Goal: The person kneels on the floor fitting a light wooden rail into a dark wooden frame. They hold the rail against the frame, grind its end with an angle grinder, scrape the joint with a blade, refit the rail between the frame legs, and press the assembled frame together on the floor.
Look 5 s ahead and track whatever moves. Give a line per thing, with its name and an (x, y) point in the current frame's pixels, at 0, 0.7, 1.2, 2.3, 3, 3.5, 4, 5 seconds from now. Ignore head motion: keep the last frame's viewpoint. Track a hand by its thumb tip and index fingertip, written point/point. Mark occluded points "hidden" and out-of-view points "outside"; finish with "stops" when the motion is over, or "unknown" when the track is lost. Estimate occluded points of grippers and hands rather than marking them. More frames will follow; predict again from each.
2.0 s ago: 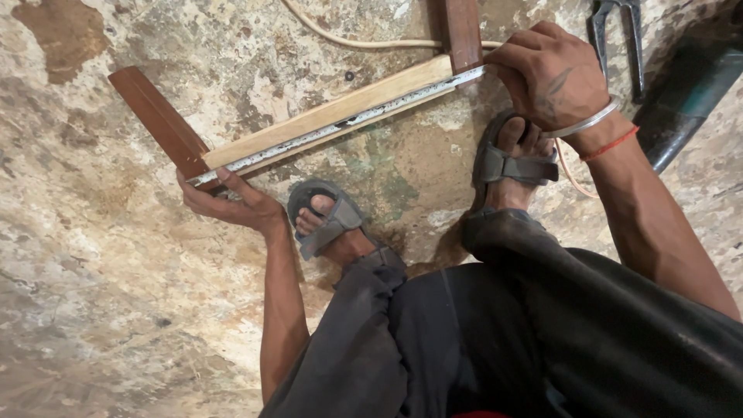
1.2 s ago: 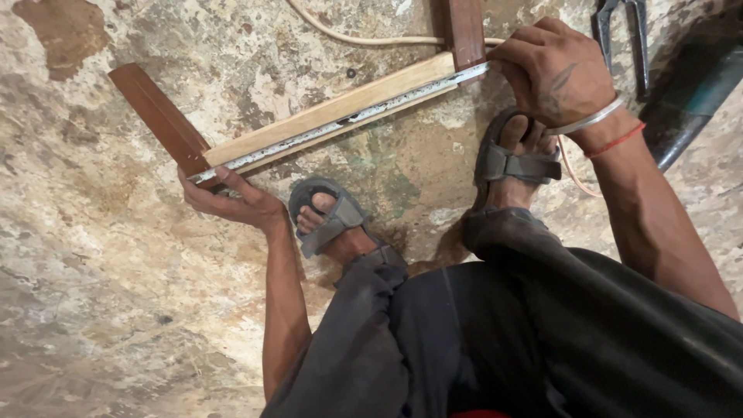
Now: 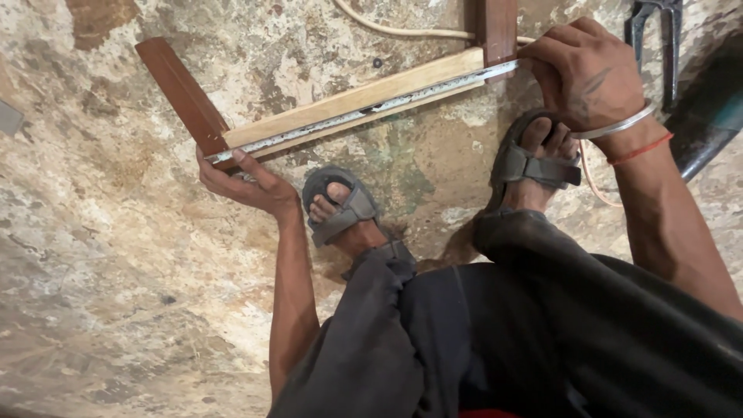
white tape measure: (369, 110) (366, 109) (381, 109) (404, 103) (406, 105) (538, 28) (564, 48) (621, 91)
left hand: (235, 152)/(199, 148) (231, 154)/(196, 148) (237, 163)/(208, 145) (263, 155)/(210, 154) (262, 155)/(211, 154) (256, 160)/(212, 154) (236, 181)/(190, 174) (286, 181)/(192, 186)
right hand: (535, 60)/(531, 55) (530, 57)/(527, 53) (559, 64)/(556, 67) (576, 52)/(583, 54) (573, 56)/(574, 56) (605, 48)/(606, 48) (596, 81)/(613, 68) (604, 52)/outside

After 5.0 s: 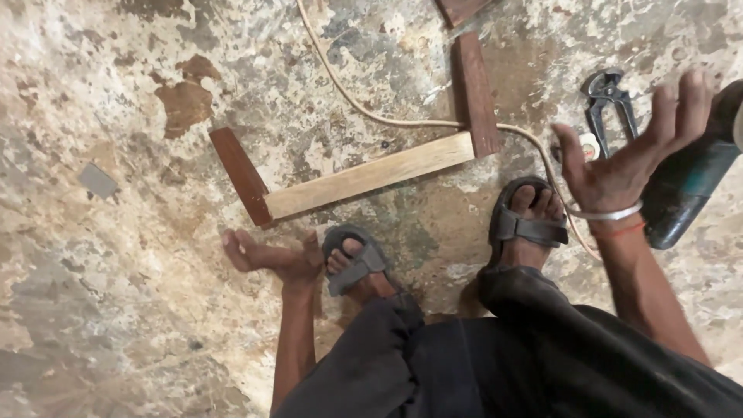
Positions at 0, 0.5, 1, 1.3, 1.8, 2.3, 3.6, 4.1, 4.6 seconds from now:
dark wooden plank with slots: (462, 9) (481, 25) (517, 54) (411, 196) (402, 240) (404, 219) (367, 189) (373, 189) (379, 186)
left hand: (310, 232)/(236, 235) (314, 236)/(252, 230) (304, 243)/(263, 223) (379, 242)/(346, 180) (401, 238)/(376, 187) (365, 245)/(336, 185) (305, 212)/(298, 204) (303, 213)/(294, 196) (319, 213)/(270, 181)

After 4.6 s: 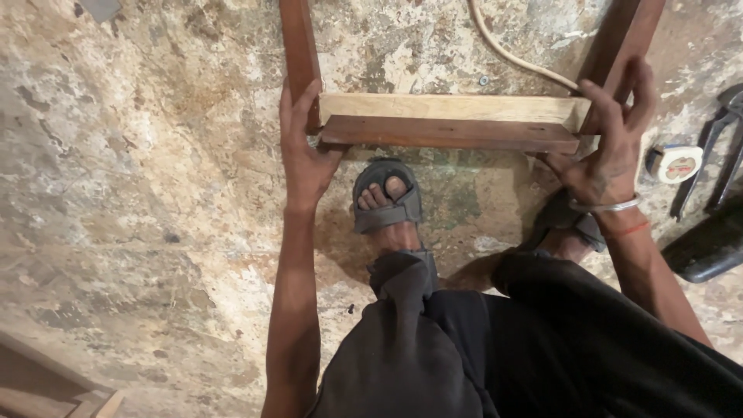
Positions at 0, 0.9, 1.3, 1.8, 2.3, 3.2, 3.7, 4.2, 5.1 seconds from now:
U-shaped wooden frame with light rail and dark legs: (448, 107) (448, 107) (448, 107) (448, 107) (468, 109) (445, 87) (437, 105) (448, 110) (445, 116)
dark wooden plank with slots: (448, 135) (445, 134) (477, 157) (742, 134) outside outside outside (628, 75) (444, 102)
left hand: (359, 140)/(319, 81) (331, 134)/(341, 112) (365, 139)/(363, 135) (364, 85)/(292, 48) (337, 80)/(300, 73) (300, 127)/(273, 67) (312, 110)/(273, 70) (315, 108)/(283, 70) (320, 112)/(284, 62)
right hand: (539, 138)/(583, 88) (543, 131)/(558, 124) (579, 164)/(589, 153) (700, 212)/(708, 198) (600, 104)/(621, 93) (569, 177)/(570, 137) (665, 131)/(728, 106) unknown

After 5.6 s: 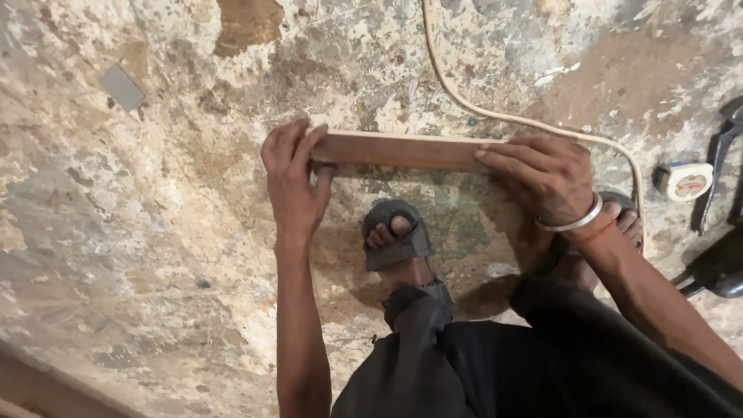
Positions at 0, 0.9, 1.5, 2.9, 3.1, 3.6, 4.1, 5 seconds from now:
U-shaped wooden frame with light rail and dark legs: (424, 137) (418, 147) (420, 142) (425, 148) (425, 147) (424, 149) (424, 146) (429, 160)
dark wooden plank with slots: (418, 153) (424, 153) (426, 150) (424, 139) (423, 138) (422, 139) (423, 137) (436, 136)
left hand: (326, 167)/(322, 127) (306, 160)/(319, 136) (307, 159)/(321, 131) (316, 146)/(321, 121) (318, 145)/(322, 121) (332, 158)/(319, 124) (338, 155)/(324, 120) (340, 168)/(333, 133)
right hand: (493, 168)/(480, 152) (537, 162)/(532, 143) (539, 163)/(529, 137) (514, 168)/(523, 136) (507, 167)/(525, 136) (518, 168)/(525, 135) (520, 167)/(527, 134) (520, 181)/(520, 137)

